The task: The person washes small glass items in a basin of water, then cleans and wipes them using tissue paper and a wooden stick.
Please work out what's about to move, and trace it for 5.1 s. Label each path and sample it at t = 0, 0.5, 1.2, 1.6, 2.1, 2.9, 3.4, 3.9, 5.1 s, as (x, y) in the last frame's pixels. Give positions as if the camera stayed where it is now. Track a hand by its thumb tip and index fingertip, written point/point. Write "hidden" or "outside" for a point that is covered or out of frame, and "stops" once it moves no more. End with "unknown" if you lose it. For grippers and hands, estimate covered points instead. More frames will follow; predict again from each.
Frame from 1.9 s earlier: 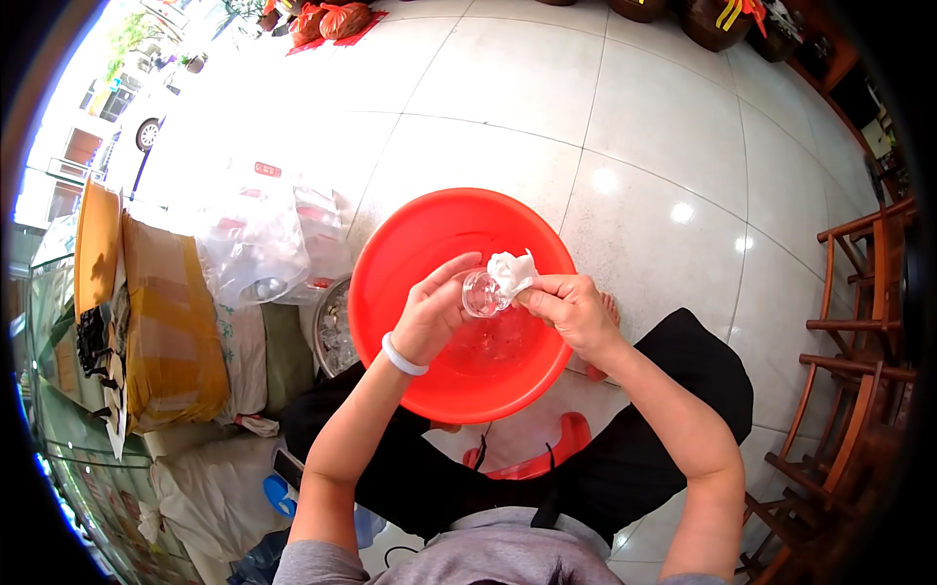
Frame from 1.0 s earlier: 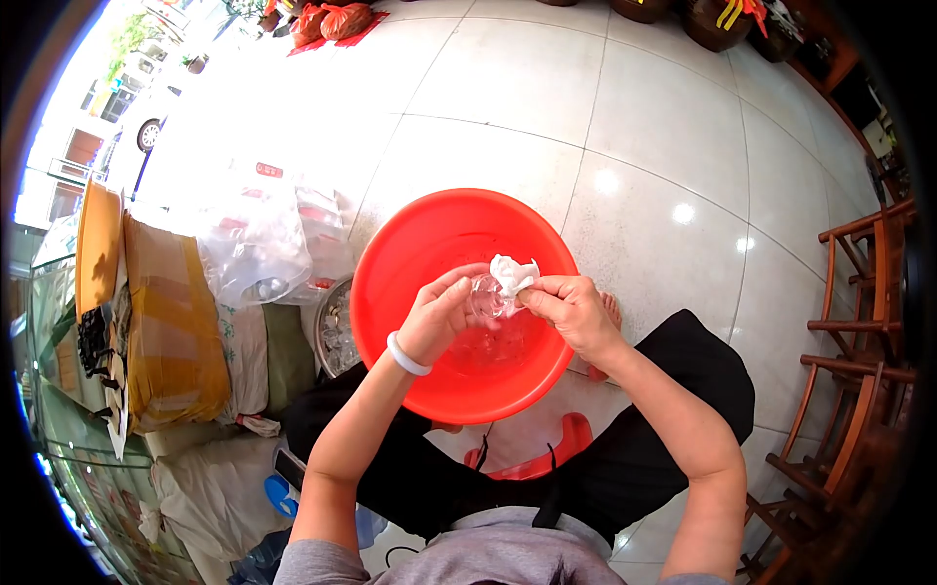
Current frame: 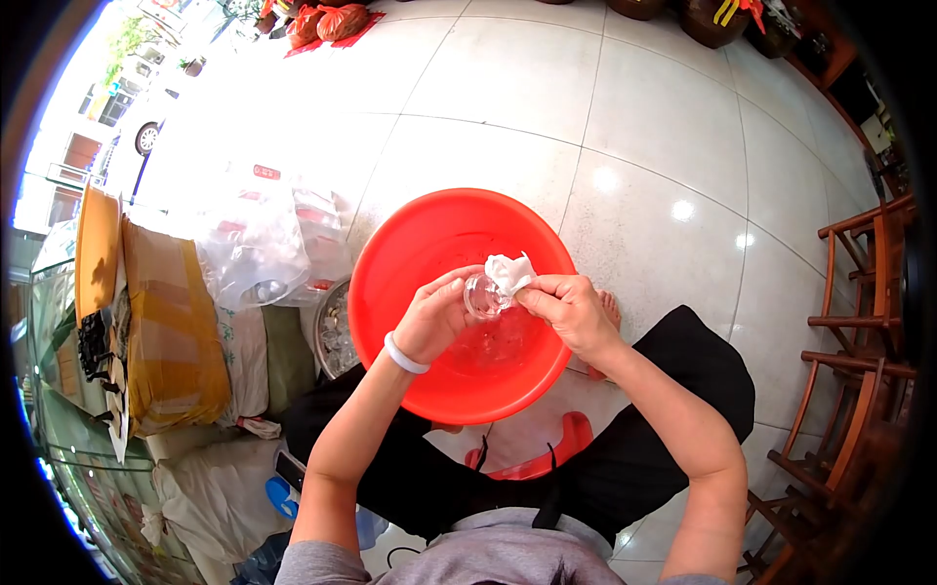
small clear glass cup: (483, 297) (479, 297) (487, 297) (480, 296) (477, 295) (474, 294) (457, 296) (473, 305) (474, 312)
white tissue paper: (509, 275) (505, 278) (519, 300) (511, 306) (514, 297) (509, 304) (500, 284) (507, 302) (508, 320)
left hand: (468, 286)/(483, 264) (471, 294)/(478, 269) (483, 305)/(484, 278) (474, 299)/(475, 273) (470, 298)/(473, 272) (465, 293)/(469, 272) (437, 284)/(459, 271) (459, 294)/(481, 286) (468, 298)/(479, 292)
right hand: (523, 292)/(511, 301) (524, 294)/(513, 298) (526, 298)/(521, 293) (526, 286)/(514, 293) (528, 285)/(515, 284) (521, 287)/(511, 292) (517, 290)/(509, 287) (517, 295)/(507, 289) (513, 314)/(506, 318)

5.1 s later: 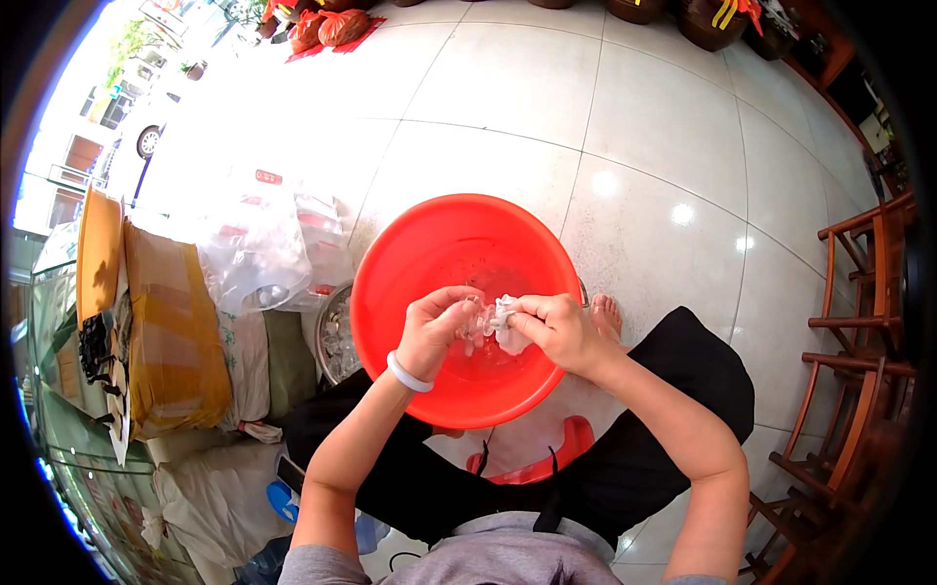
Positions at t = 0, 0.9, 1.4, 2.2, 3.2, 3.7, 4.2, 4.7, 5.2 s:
white tissue paper: (509, 325) (500, 331) (499, 345) (504, 331) (514, 330) (510, 336) (507, 333) (517, 317) (510, 333)
left hand: (470, 303)/(481, 297) (465, 292)/(484, 314) (478, 312)/(478, 297) (466, 300)/(485, 334) (475, 308)/(488, 283) (492, 331)/(479, 280) (466, 301)/(478, 285) (471, 303)/(492, 301) (460, 294)/(494, 332)
right hand: (514, 319)/(507, 323) (506, 330)/(511, 326) (505, 316)/(506, 330) (508, 338)/(511, 339) (512, 312)/(509, 319) (514, 305)/(508, 320) (513, 303)/(506, 314) (515, 302)/(509, 317) (508, 317)/(503, 323)

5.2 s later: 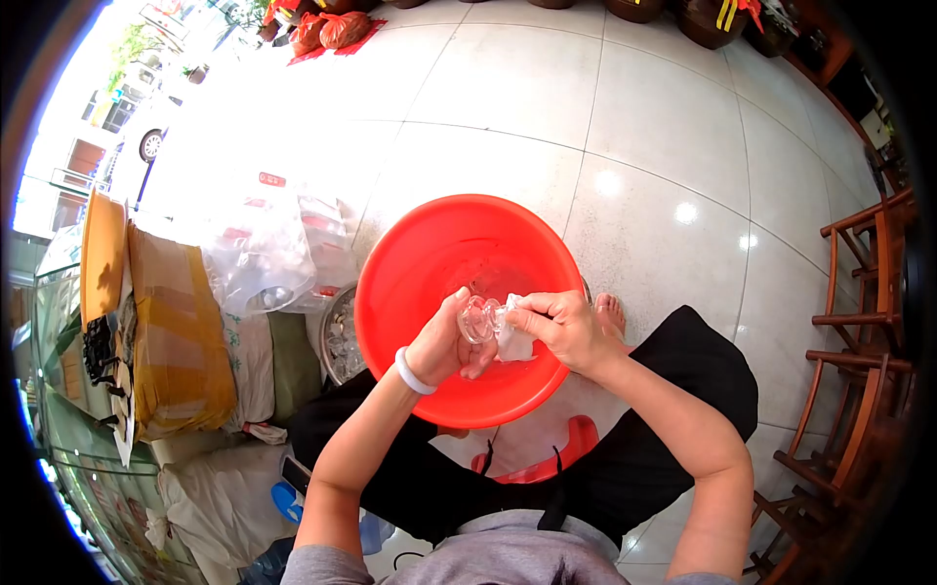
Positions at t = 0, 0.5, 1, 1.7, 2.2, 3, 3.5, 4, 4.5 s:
small clear glass cup: (479, 319) (477, 307) (477, 321) (465, 305) (470, 296) (480, 313) (478, 323) (478, 313) (469, 313)
white tissue paper: (514, 332) (511, 321) (511, 327) (513, 306) (516, 293) (513, 331) (513, 327) (508, 310) (509, 315)
left hand: (464, 294)/(498, 331) (481, 313)/(492, 282) (460, 292)/(493, 322) (443, 279)/(489, 316) (448, 278)/(491, 300) (481, 323)/(491, 302) (488, 347)/(482, 302) (483, 335)/(483, 293) (454, 305)/(488, 303)
right hand: (511, 315)/(506, 322) (517, 296)/(510, 312) (512, 322)/(511, 324) (521, 298)/(516, 299) (526, 286)/(521, 288) (519, 323)/(512, 325) (516, 318)/(511, 323) (516, 306)/(511, 311) (519, 294)/(509, 304)

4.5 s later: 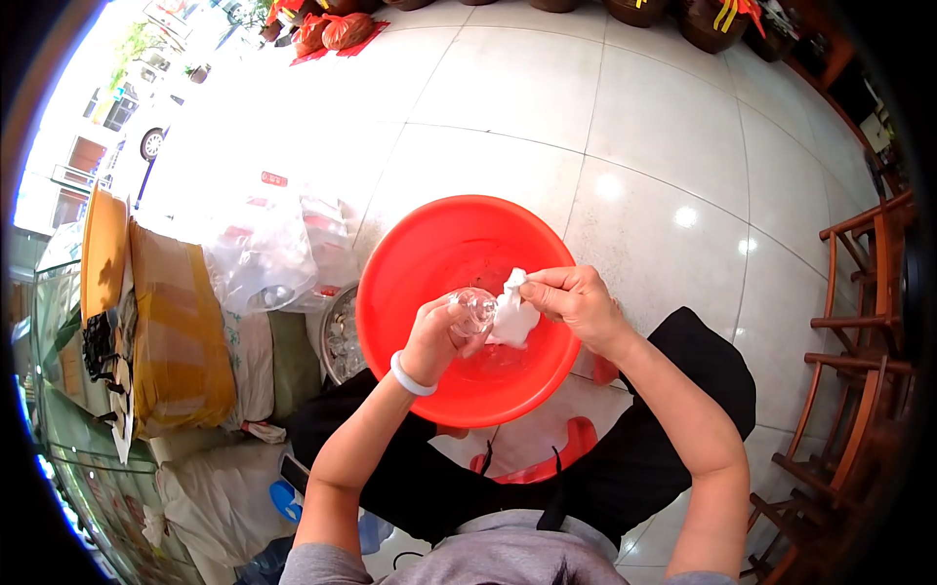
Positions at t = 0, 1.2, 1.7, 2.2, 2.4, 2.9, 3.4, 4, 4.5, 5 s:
small clear glass cup: (471, 312) (474, 311) (452, 306) (444, 305) (433, 297) (445, 299) (449, 311) (436, 300) (397, 307) (418, 312)
white tissue paper: (511, 313) (486, 290) (476, 299) (482, 303) (481, 291) (494, 316) (490, 330) (481, 311) (452, 318) (479, 316)
thin wooden stick: hidden hidden hidden hidden hidden hidden (485, 289) (505, 276) (502, 301) (521, 287)
left hand: (457, 303)/(490, 302) (454, 296)/(493, 311) (431, 293)/(470, 314) (414, 284)/(464, 311) (402, 274)/(452, 286) (416, 276)/(463, 294) (434, 281)/(481, 301) (412, 274)/(455, 290) (367, 278)/(421, 310) (392, 283)/(446, 313)
right hand: (521, 293)/(511, 303) (497, 305)/(491, 299) (476, 324)/(472, 315) (495, 292)/(493, 287) (494, 296)/(490, 289) (513, 283)/(516, 279) (509, 289)/(501, 285) (528, 275)/(524, 272) (509, 302)/(507, 304) (521, 278)/(511, 290)

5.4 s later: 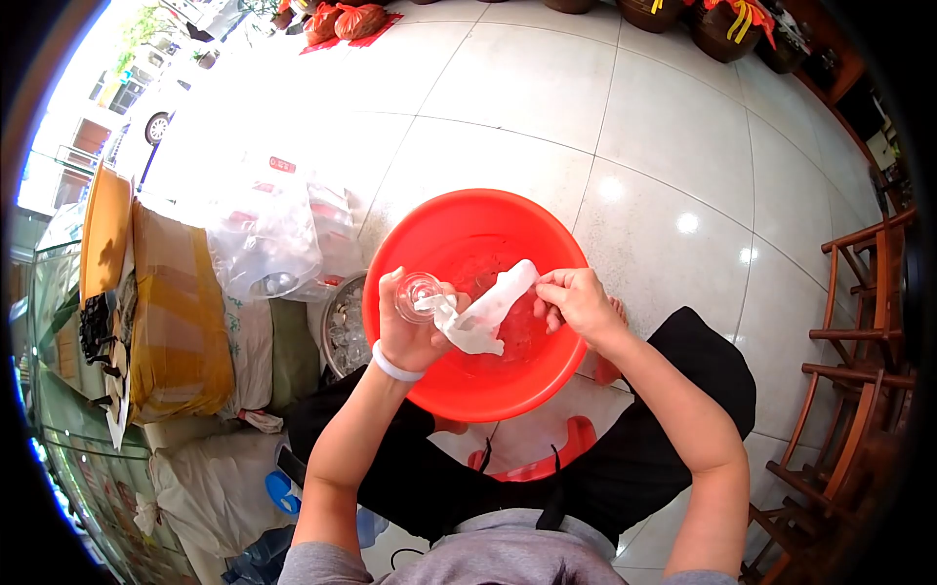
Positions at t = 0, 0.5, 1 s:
small clear glass cup: (419, 297) (413, 289) (450, 314)
thin wooden stick: (536, 282) (513, 306) (525, 282)
left hand: (386, 268)/(447, 303) (381, 262)/(439, 296) (422, 282)/(474, 320)
right hand: (537, 287)/(532, 296) (519, 303)/(514, 313) (531, 279)/(520, 287)

